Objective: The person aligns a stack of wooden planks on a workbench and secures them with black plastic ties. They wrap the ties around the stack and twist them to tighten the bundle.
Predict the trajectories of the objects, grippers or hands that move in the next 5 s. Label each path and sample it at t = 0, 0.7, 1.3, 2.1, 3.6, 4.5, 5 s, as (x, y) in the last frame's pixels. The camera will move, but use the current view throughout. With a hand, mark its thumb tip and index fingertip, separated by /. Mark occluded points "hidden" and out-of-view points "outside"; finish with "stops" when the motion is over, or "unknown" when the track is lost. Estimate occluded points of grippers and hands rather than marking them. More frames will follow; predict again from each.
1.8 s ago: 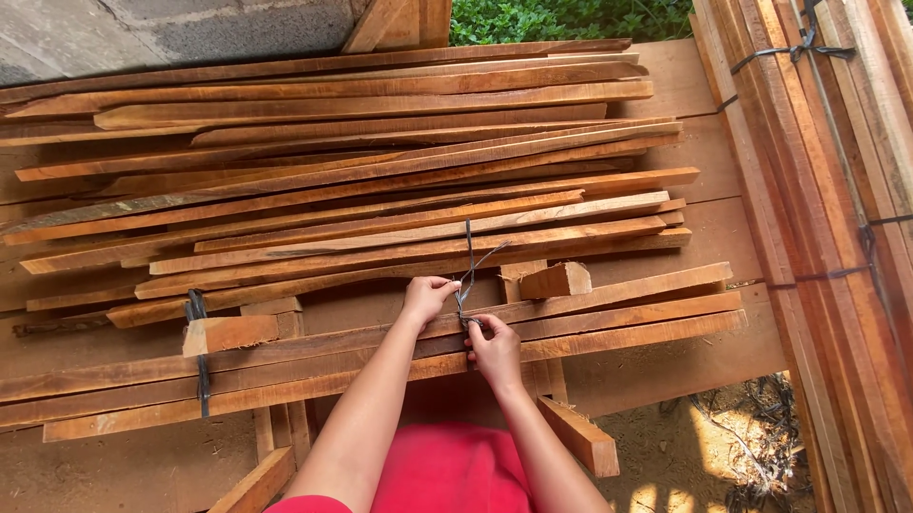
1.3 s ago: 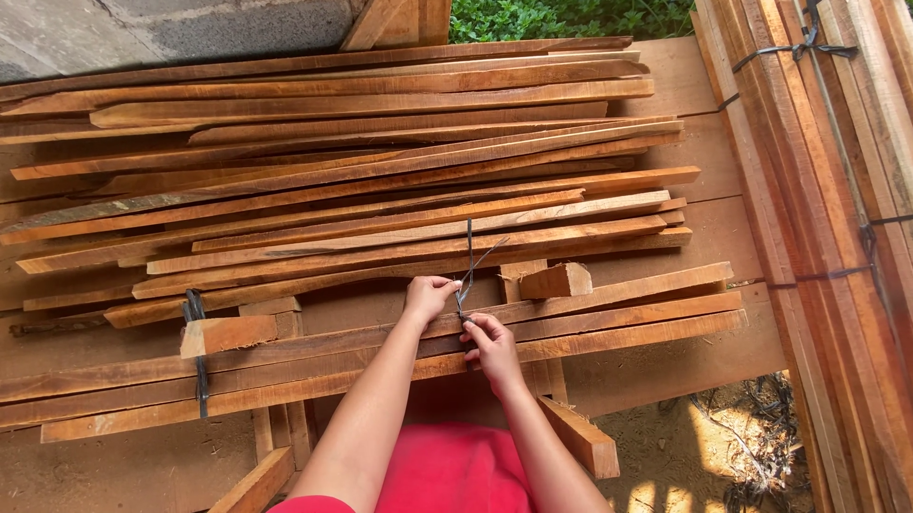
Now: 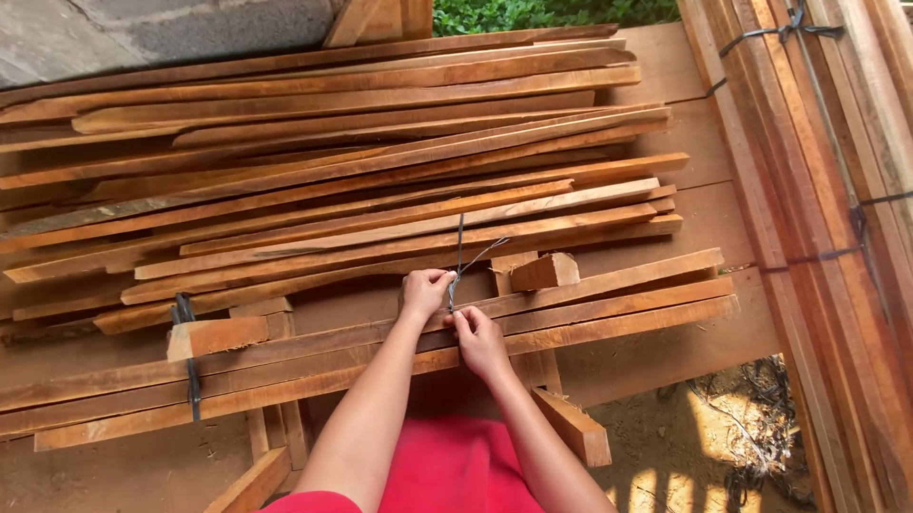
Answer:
tied bundle of wooden planks: (359, 356) (359, 356) (359, 356) (380, 348) (360, 364) (374, 373) (378, 366)
black plastic tie: (452, 295) (453, 287) (455, 295) (463, 286) (488, 347) (514, 370) (520, 364)
left hand: (454, 277)/(450, 276) (449, 271)/(448, 268) (448, 264)/(448, 266) (378, 382)/(384, 310) (403, 381)/(398, 333) (368, 383)/(375, 338) (374, 377)/(383, 335)
right hand: (457, 316)/(449, 324) (456, 309)/(454, 321) (474, 313)/(468, 303) (424, 383)/(419, 309) (414, 374)/(422, 325) (418, 389)/(425, 339) (435, 383)/(433, 339)

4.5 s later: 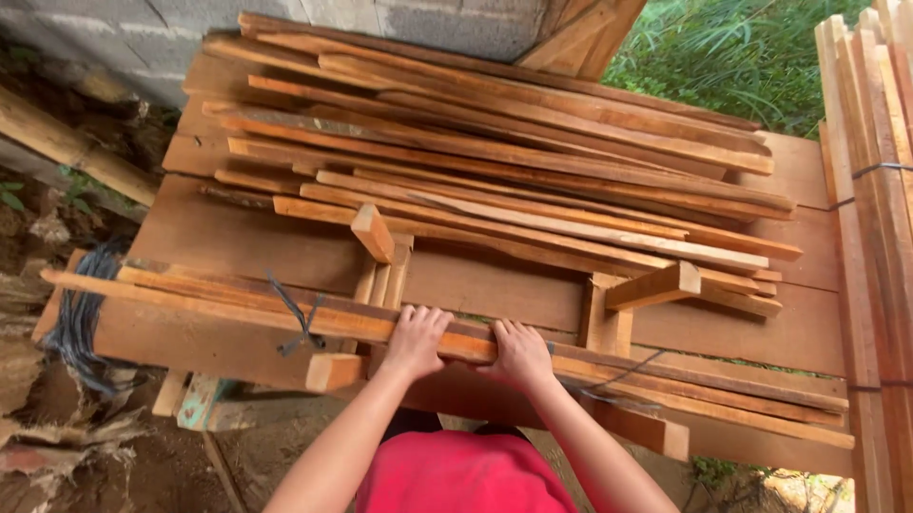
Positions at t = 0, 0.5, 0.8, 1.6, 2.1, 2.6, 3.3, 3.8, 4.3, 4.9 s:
tied bundle of wooden planks: (445, 342) (449, 338) (443, 340) (456, 356) (420, 357) (395, 351) (452, 361) (469, 361) (468, 364) (457, 364)
black plastic tie: (568, 382) (575, 378) (582, 381) (600, 400) (556, 359) (533, 340) (567, 388) (559, 392) (564, 395) (613, 408)
left hand: (430, 354)/(448, 316) (436, 352)/(457, 315) (438, 349)/(462, 319) (476, 375)/(471, 344) (359, 335)/(390, 338) (345, 343)/(368, 345) (490, 366)/(510, 382) (510, 367)/(525, 371) (512, 380)/(524, 386) (419, 333)/(413, 350)
right hand: (476, 371)/(493, 330) (490, 373)/(500, 333) (497, 376)/(504, 335) (478, 352)/(501, 353) (392, 332)/(406, 333) (356, 336)/(369, 325) (520, 350)/(533, 356) (527, 353)/(554, 374) (531, 358)/(552, 371) (507, 402)/(531, 356)

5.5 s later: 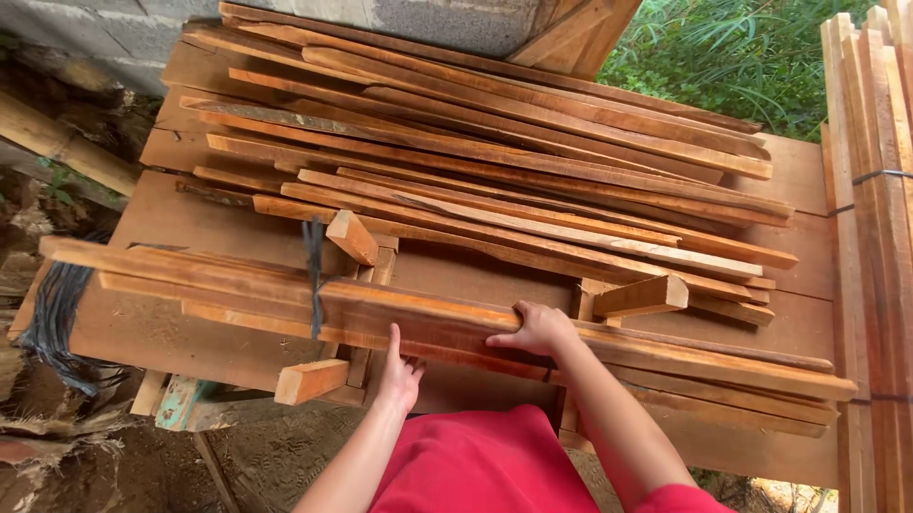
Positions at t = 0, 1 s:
black plastic tie: (551, 368) (565, 307)
left hand: (394, 313)/(397, 335) (376, 293)/(382, 305)
right hand: (491, 343)/(517, 317) (492, 370)/(503, 283)

